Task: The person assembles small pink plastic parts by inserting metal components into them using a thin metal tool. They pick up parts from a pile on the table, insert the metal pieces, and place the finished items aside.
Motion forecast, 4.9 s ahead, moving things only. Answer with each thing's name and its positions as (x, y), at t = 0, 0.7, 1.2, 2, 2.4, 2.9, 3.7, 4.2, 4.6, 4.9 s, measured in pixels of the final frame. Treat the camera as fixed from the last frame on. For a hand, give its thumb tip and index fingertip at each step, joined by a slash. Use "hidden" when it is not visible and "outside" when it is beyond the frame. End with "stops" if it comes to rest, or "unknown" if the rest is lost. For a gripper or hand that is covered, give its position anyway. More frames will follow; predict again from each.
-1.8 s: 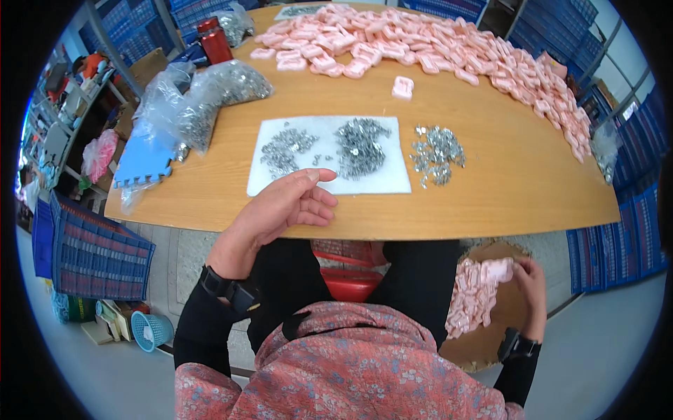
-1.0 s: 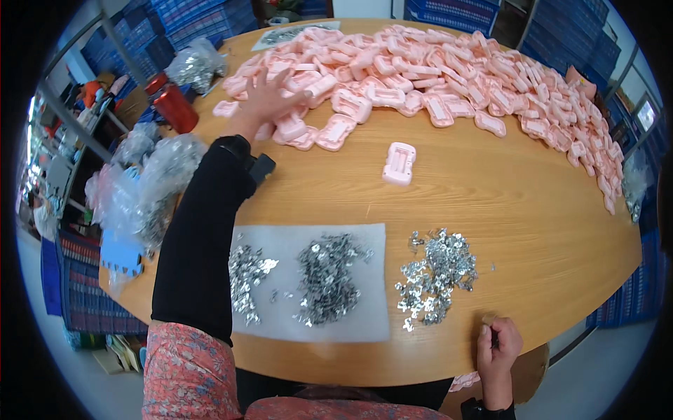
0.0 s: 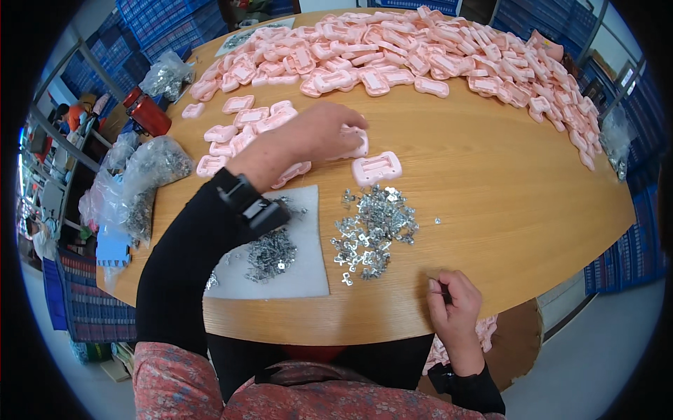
pink plastic battery casing: (376, 168) (375, 139) (240, 287) (267, 343) (271, 316) (267, 317) (270, 333) (277, 329) (281, 337) (287, 339)
thin metal tool: (445, 291) (448, 291) (446, 284) (352, 276) (327, 321) (327, 317) (301, 325) (279, 317) (311, 319) (324, 317)
small metal battery contact: hidden hidden hidden hidden (304, 317) (301, 319) (272, 315) (271, 315) (286, 319) hidden
left hand: (361, 139)/(356, 130) (385, 147)/(383, 132) (237, 274)/(265, 247) (275, 341)/(295, 323) (290, 323)/(302, 288) (286, 324)/(294, 289) (254, 291)/(290, 317) (261, 288)/(299, 306) (269, 294)/(311, 307) (277, 321)/(295, 302)
right hand: (432, 282)/(438, 282) (436, 282)/(442, 278) (434, 276)/(440, 272) (353, 276)/(356, 271) (313, 323)/(322, 317) (305, 328)/(312, 320) (280, 320)/(283, 315) (283, 317)/(285, 315) (289, 325)/(290, 309) (293, 321)/(297, 313)

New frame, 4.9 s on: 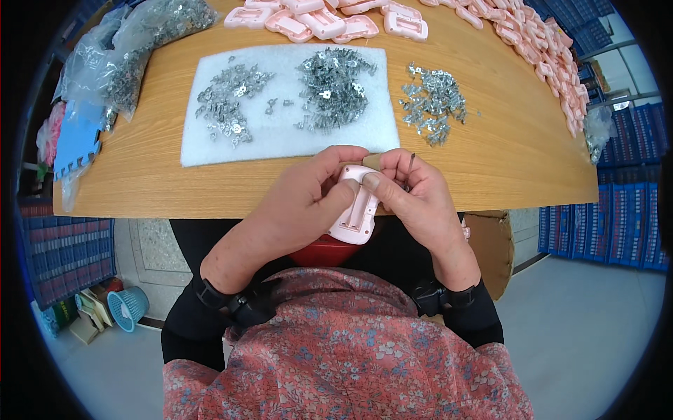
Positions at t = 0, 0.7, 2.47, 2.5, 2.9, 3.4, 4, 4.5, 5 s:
pink plastic battery casing: (355, 205) (317, 190) (353, 163) (363, 160) (333, 210) (252, 225) (239, 188) stops
thin metal tool: (410, 171) (394, 175) hidden hidden (388, 211) (276, 106) (336, 109) hidden hidden
small metal battery contact: hidden hidden hidden hidden hidden (247, 247) (240, 211) (234, 213) hidden
left hand: (347, 180)/(363, 160) (324, 167)/(358, 168) (338, 152)/(351, 136) (342, 153)/(352, 134) (333, 201)/(355, 169) (240, 207)/(273, 178) (209, 153)/(253, 137) (205, 156)/(245, 140) (208, 152)/(242, 137)
right hand: (369, 178)/(367, 172) (353, 183)/(357, 159) (354, 200)/(360, 177) (360, 198)/(367, 174) (355, 226)/(348, 206) (282, 111)/(290, 103) (303, 125)/(305, 120) (483, 143)/(487, 142) (513, 142)/(512, 142)

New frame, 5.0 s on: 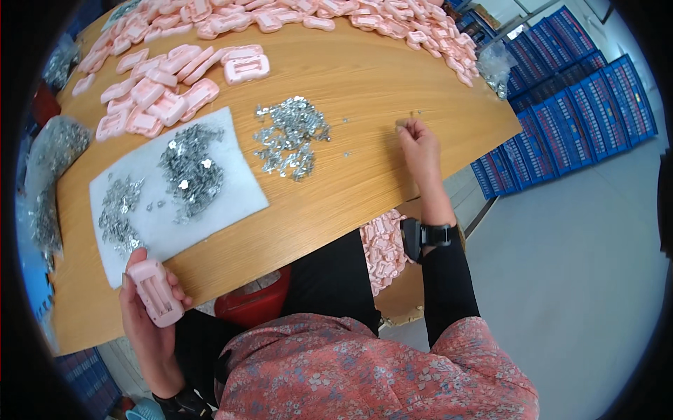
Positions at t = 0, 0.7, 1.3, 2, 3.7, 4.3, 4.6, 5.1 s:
pink plastic battery casing: (156, 292) (155, 291) (190, 282) (212, 246) (230, 264) (242, 266) (243, 273) (232, 292)
thin metal tool: hidden hidden (347, 228) (287, 213) (282, 244) (285, 217) (295, 224) (282, 239)
small metal battery contact: hidden hidden hidden (246, 241) (224, 241) hidden hidden hidden
left hand: (123, 273)/(143, 246) (123, 271)/(140, 245) (185, 269)/(190, 231) (236, 242)/(219, 205) (191, 233)/(232, 217) (240, 259)/(232, 231) (233, 256)/(237, 239) (233, 268)/(255, 266)
right hand: (399, 129)/(399, 128) (397, 166)/(405, 153) (321, 234)/(319, 229) (253, 243)/(253, 235) (250, 244)/(249, 228) (249, 241)/(244, 227) (254, 247)/(245, 228) (248, 262)/(250, 250)

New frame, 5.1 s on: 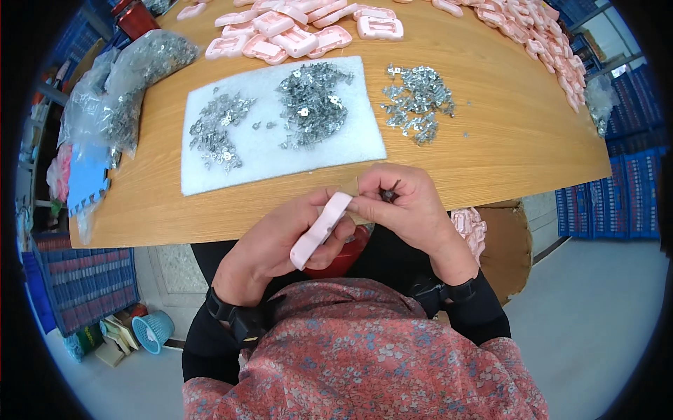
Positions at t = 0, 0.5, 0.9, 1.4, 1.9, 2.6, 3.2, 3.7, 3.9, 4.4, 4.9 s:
pink plastic battery casing: (321, 230) (297, 198) (276, 195) (286, 200) (284, 200) (299, 188) (308, 194) (319, 201) (321, 201) (324, 199) (331, 213)
thin metal tool: (390, 192) (448, 144) (432, 158) (353, 134) (346, 133) (357, 196) (379, 163) (361, 173) (358, 176) (382, 169) (372, 162)
small metal battery contact: hidden hidden hidden hidden (333, 133) (330, 185) (338, 178) (325, 174) (324, 173) (334, 178) hidden
left hand: (332, 205)/(354, 211) (286, 177)/(307, 153) (257, 170)/(291, 152) (260, 167)/(297, 147) (281, 181)/(303, 152) (323, 187)/(325, 151) (309, 170)/(330, 154) (298, 160)/(339, 158) (301, 158)/(341, 158) (304, 160)/(338, 159) (323, 199)/(328, 171)
right hand: (349, 205)/(354, 194) (424, 144)/(430, 137) (401, 152)/(407, 148) (349, 139)/(350, 129) (346, 139)/(349, 131) (335, 185)/(338, 174) (343, 176)/(346, 173) (334, 178)/(338, 168) (331, 178)/(341, 170) (346, 163)/(353, 149) (337, 182)/(337, 176)

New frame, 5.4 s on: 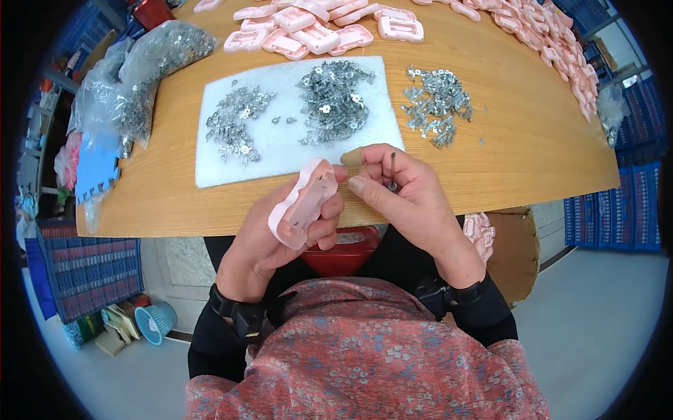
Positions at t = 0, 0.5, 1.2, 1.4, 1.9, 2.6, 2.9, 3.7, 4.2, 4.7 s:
pink plastic battery casing: (303, 204) (313, 209) (342, 225) (383, 224) hidden hidden hidden hidden hidden hidden
pink plastic battery casing: (401, 29) (401, 29) (401, 29) (401, 29) (401, 29) (403, 29) (414, 22) (355, 189) (356, 191) (393, 155)
thin metal tool: (392, 173) (384, 166) (415, 185) (457, 193) (482, 180) (506, 167) (504, 166) (443, 147) (447, 145) (450, 149)
left hand: (299, 173)/(343, 173) (310, 178)/(347, 179) (340, 195)/(385, 209) (381, 201)/(414, 216) (387, 191)/(401, 191) (400, 33)/(404, 18) (421, 34)/(411, 18) (380, 184)/(384, 168) (379, 188)/(387, 169) (420, 161)/(415, 141)
right hand: (353, 180)/(355, 167) (345, 192)/(349, 182) (374, 208)/(367, 199) (416, 211)/(406, 202) (528, 229)/(524, 229) (491, 149)/(492, 148) (491, 146)/(491, 144) (439, 150)/(446, 143) (440, 152)/(444, 142) (444, 150)/(448, 145)

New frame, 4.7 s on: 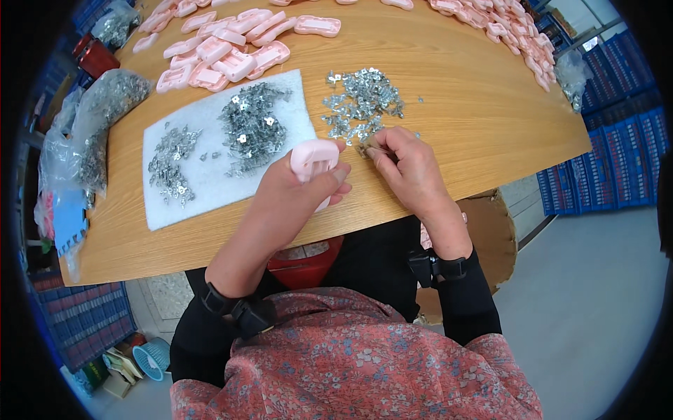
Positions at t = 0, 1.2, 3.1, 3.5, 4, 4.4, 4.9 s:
pink plastic battery casing: (316, 171) (336, 140) (332, 140) (339, 141) stops
thin metal tool: (381, 151) (385, 150) (397, 154) (406, 143) stops
left hand: (341, 173)/(339, 151) (357, 149)/(350, 128) (359, 142)/(348, 118) (364, 141)/(355, 118) (360, 150)/(356, 126) stops

